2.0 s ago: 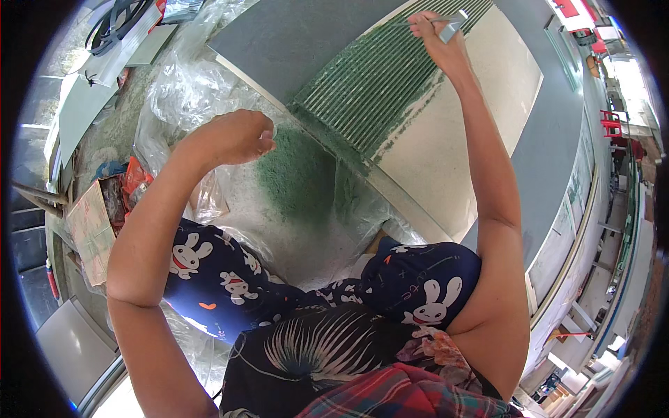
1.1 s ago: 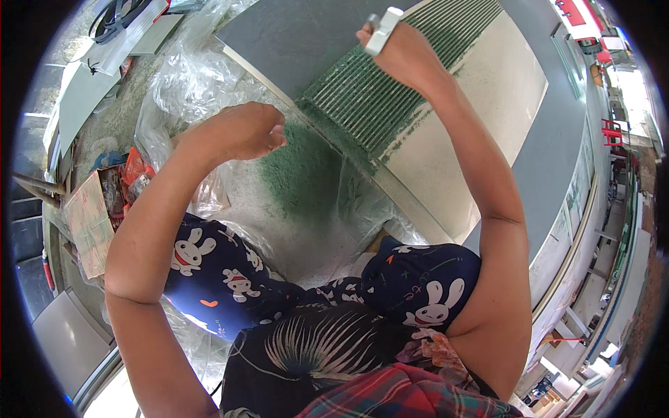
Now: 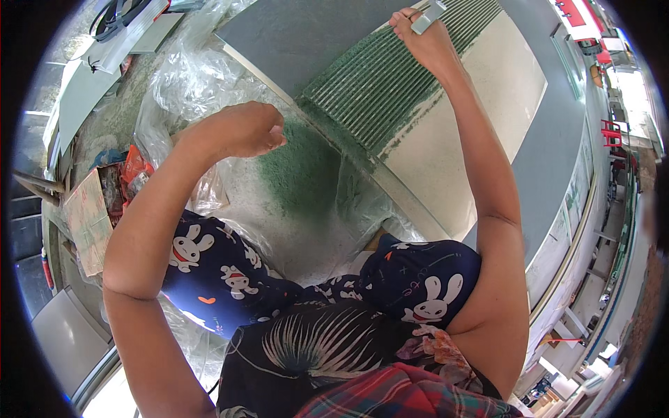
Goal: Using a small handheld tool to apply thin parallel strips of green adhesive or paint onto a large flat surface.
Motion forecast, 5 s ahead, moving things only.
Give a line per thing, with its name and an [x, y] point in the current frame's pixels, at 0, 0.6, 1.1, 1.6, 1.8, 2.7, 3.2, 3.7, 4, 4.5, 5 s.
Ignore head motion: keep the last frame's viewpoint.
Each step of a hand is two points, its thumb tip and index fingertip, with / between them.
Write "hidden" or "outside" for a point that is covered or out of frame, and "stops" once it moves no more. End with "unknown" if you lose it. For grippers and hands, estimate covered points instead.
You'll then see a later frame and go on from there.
thin metal scraping tool with a white handle: [428, 18] [362, 35] [390, 22] [326, 66] [345, 44] [375, 31] [332, 68] [395, 32] [390, 34] [357, 56] [384, 34]
right hand: [399, 17]/[408, 29] [340, 42]/[349, 50] [357, 33]/[369, 40] [309, 75]/[328, 73] [308, 66]/[319, 70] [354, 44]/[366, 53] [315, 79]/[338, 81] [345, 46]/[355, 60] [357, 45]/[370, 58] [343, 71]/[347, 75] [331, 47]/[339, 61]

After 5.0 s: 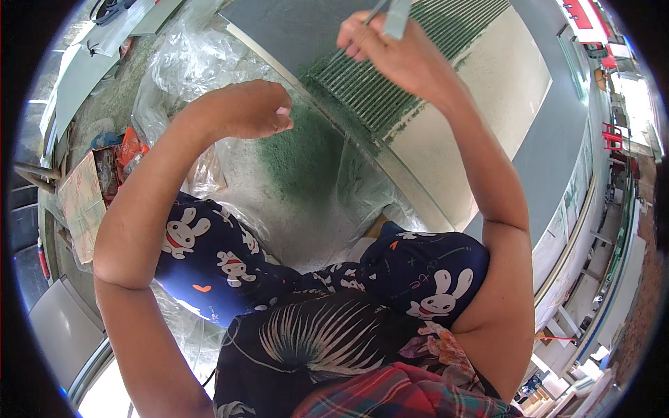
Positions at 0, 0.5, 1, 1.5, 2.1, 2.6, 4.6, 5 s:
thin metal scraping tool with a white handle: [396, 16] [404, 15] [387, 21] [412, 14] [369, 30] [364, 26] [379, 28] [418, 18]
right hand: [342, 25]/[349, 41] [379, 19]/[394, 34] [356, 36]/[362, 45] [392, 10]/[404, 21] [346, 43]/[361, 49] [357, 38]/[372, 43] [338, 44]/[350, 56] [391, 18]/[401, 34]

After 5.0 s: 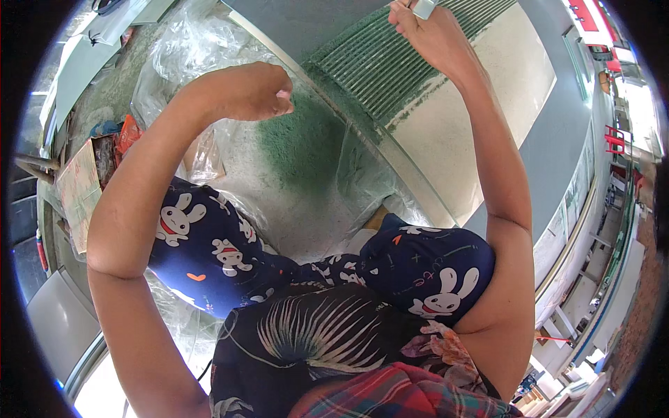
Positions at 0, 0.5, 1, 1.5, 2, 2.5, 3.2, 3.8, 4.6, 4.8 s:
thin metal scraping tool with a white handle: [424, 7] [387, 13] [327, 75] [467, 4] [489, 9] [462, 3] [459, 6] [486, 9] [483, 2] [469, 6]
right hand: [397, 6]/[407, 23] [379, 26]/[389, 35] [325, 74]/[336, 74] outside/[434, 7] outside/[467, 6] outside/[451, 5] [417, 4]/[408, 19] [461, 1]/[465, 11] outside/[460, 8] [448, 2]/[453, 10]

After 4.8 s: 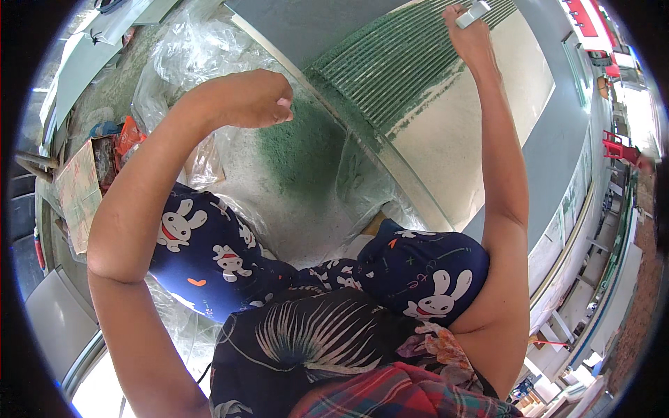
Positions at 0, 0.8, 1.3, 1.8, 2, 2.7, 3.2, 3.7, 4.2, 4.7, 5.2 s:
thin metal scraping tool with a white handle: [473, 15] [392, 57] [403, 45] [457, 23] [444, 23] [418, 32] [386, 52] [432, 29] [415, 34] [404, 40] [422, 32]
left hand: [282, 115]/[269, 111] [286, 110]/[273, 106] [289, 107]/[275, 104] [284, 111]/[272, 106] [285, 111]/[274, 105] [285, 110]/[275, 105] [287, 110]/[277, 104] [288, 108]/[276, 105] [290, 108]/[277, 103] [291, 105]/[276, 101] [287, 110]/[276, 103]
right hand: [453, 10]/[457, 19] [370, 58]/[382, 57] [356, 64]/[364, 75] [419, 24]/[421, 37] [409, 27]/[416, 37] [376, 43]/[391, 53] [356, 62]/[374, 72] [380, 36]/[389, 54] [381, 38]/[391, 50] [356, 51]/[365, 63] [384, 34]/[394, 43]

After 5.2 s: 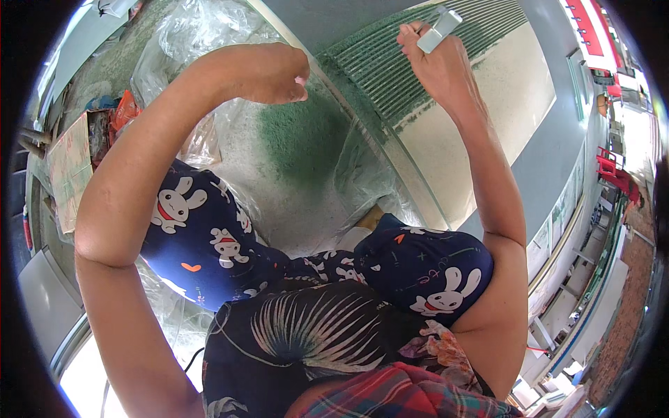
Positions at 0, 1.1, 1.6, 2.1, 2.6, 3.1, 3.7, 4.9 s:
thin metal scraping tool with a white handle: [438, 31] [402, 46] [432, 35] [424, 37] [391, 58] [446, 34] [417, 38] [404, 58]
right hand: [401, 29]/[408, 38] [376, 46]/[387, 59] [385, 36]/[395, 47] [383, 39]/[393, 44] [364, 59]/[374, 63] [400, 25]/[399, 33] [383, 37]/[393, 44] [351, 62]/[359, 61]

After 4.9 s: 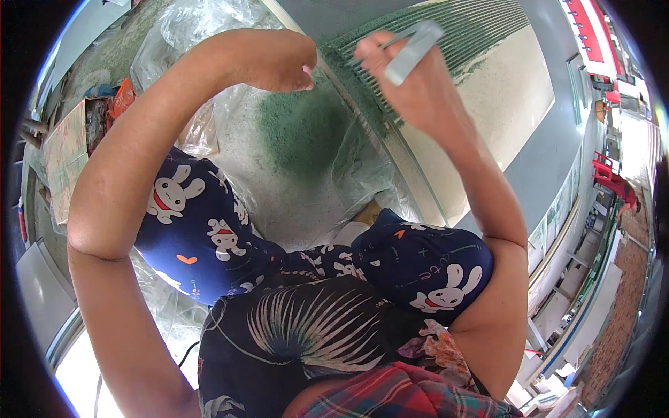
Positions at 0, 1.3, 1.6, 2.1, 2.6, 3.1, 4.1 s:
thin metal scraping tool with a white handle: [412, 52] [447, 29] [421, 35] [446, 28] [410, 35] [435, 23] [466, 35]
right hand: [360, 54]/[367, 53] [406, 18]/[405, 23] [388, 28]/[395, 34] [399, 17]/[399, 22] [374, 34]/[386, 37] [396, 20]/[411, 32] [422, 26]/[420, 36]

